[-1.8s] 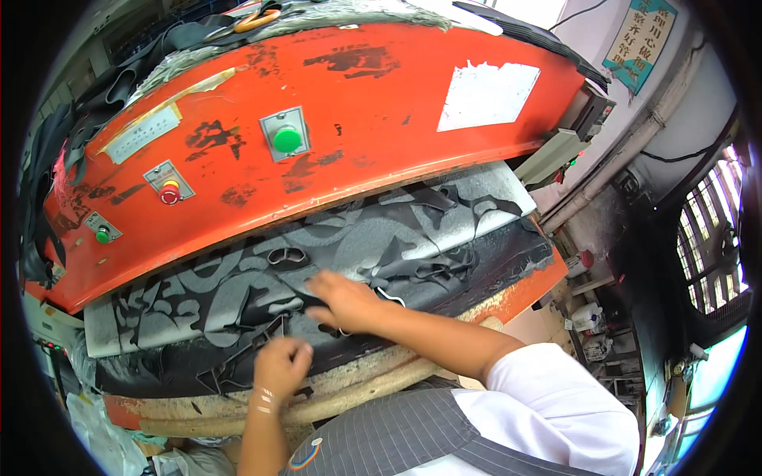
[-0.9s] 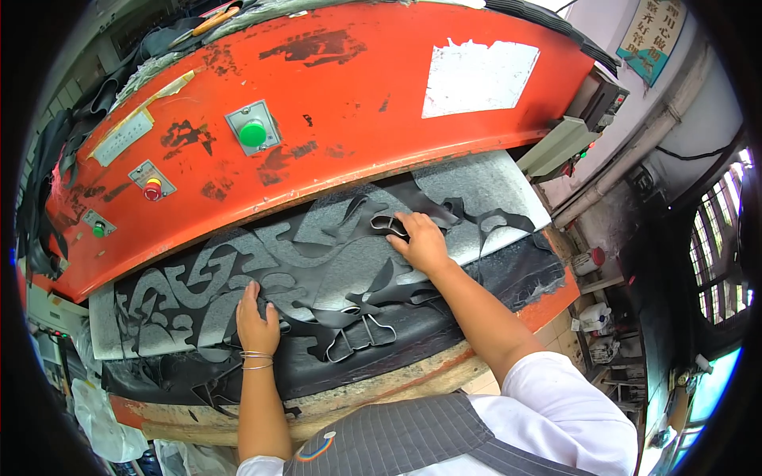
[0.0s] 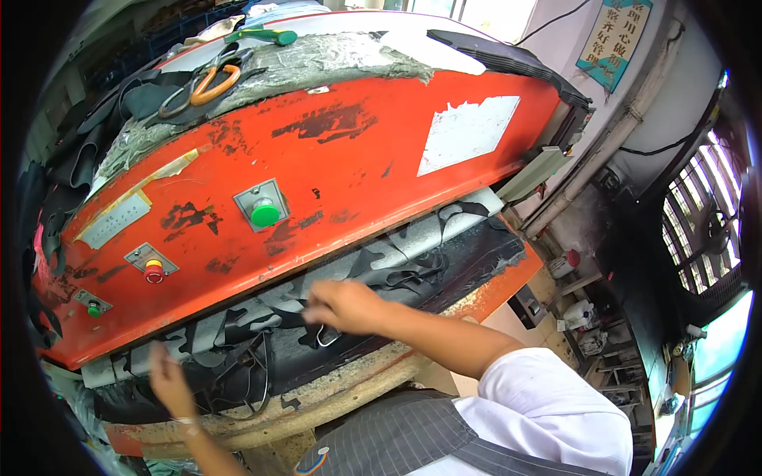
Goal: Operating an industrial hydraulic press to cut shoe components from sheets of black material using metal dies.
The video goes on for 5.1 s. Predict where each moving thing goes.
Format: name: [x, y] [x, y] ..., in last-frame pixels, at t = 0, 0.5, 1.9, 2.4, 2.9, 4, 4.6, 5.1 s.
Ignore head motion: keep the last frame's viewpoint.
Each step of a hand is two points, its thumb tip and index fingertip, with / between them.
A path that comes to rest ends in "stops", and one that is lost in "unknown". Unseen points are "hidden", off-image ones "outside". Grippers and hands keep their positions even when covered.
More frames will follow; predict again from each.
small metal cutting die: hidden hidden [394, 196] [399, 213] [399, 217] hidden [392, 213] [376, 200]
left hand: [171, 360]/[164, 350] [339, 398]/[336, 396] [412, 252]/[407, 251] [444, 323]/[440, 324] [375, 325]/[376, 321] [355, 410]/[352, 408] [354, 401]/[348, 407] [353, 400]/[348, 409]
right hand: [310, 318]/[318, 304] [386, 390]/[379, 373] [393, 207]/[389, 185] [404, 235]/[400, 210] [405, 238]/[403, 210] [349, 349]/[350, 336] [393, 214]/[402, 211] [379, 212]/[379, 190]

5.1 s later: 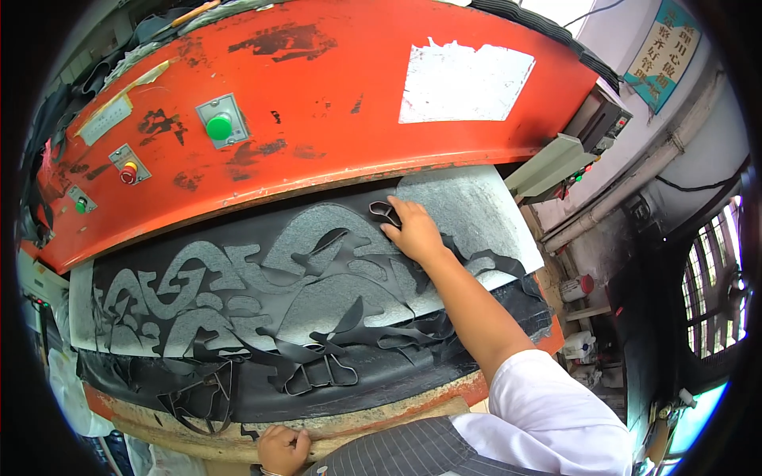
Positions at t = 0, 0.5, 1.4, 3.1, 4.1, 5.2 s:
small metal cutting die: [385, 213] [379, 216] hidden hidden hidden [290, 438]
left hand: [303, 433]/[297, 438] [285, 427]/[284, 434] [303, 445]/[302, 440] [377, 453]/[371, 445] outside [156, 463]/[165, 457]
right hand: [386, 227]/[393, 199] [390, 240]/[392, 207] [313, 355]/[320, 339] [389, 325]/[376, 302] [267, 470]/[260, 459] [331, 339]/[322, 317]

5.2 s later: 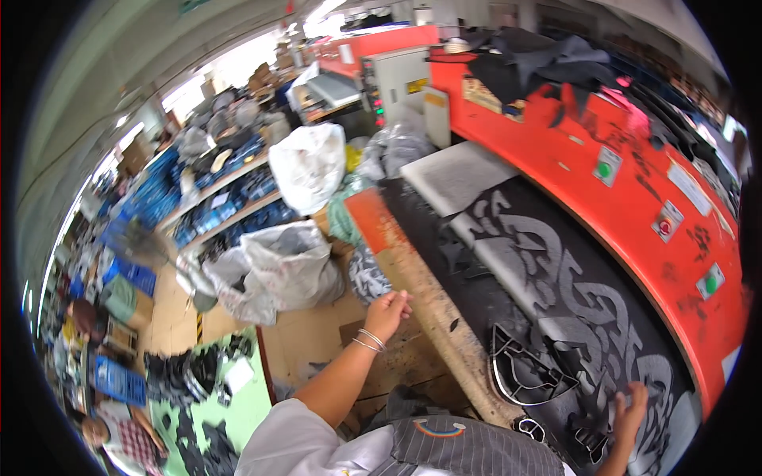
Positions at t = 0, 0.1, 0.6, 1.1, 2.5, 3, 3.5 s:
black sheet with cutouts: [574, 297] [574, 297] [582, 276] [602, 283] [598, 276] [558, 279] [558, 279]
left hand: [405, 292]/[413, 301] [420, 260]/[426, 271] [493, 176]/[484, 175] [509, 159]/[495, 159] [476, 175]/[459, 176] [486, 209]/[472, 197] [526, 299]/[533, 281]
right hand: [618, 403]/[631, 390] [638, 402]/[654, 391] [648, 394]/[654, 399] [638, 413]/[645, 409] [658, 415]/[654, 428] [660, 412]/[670, 409] unknown

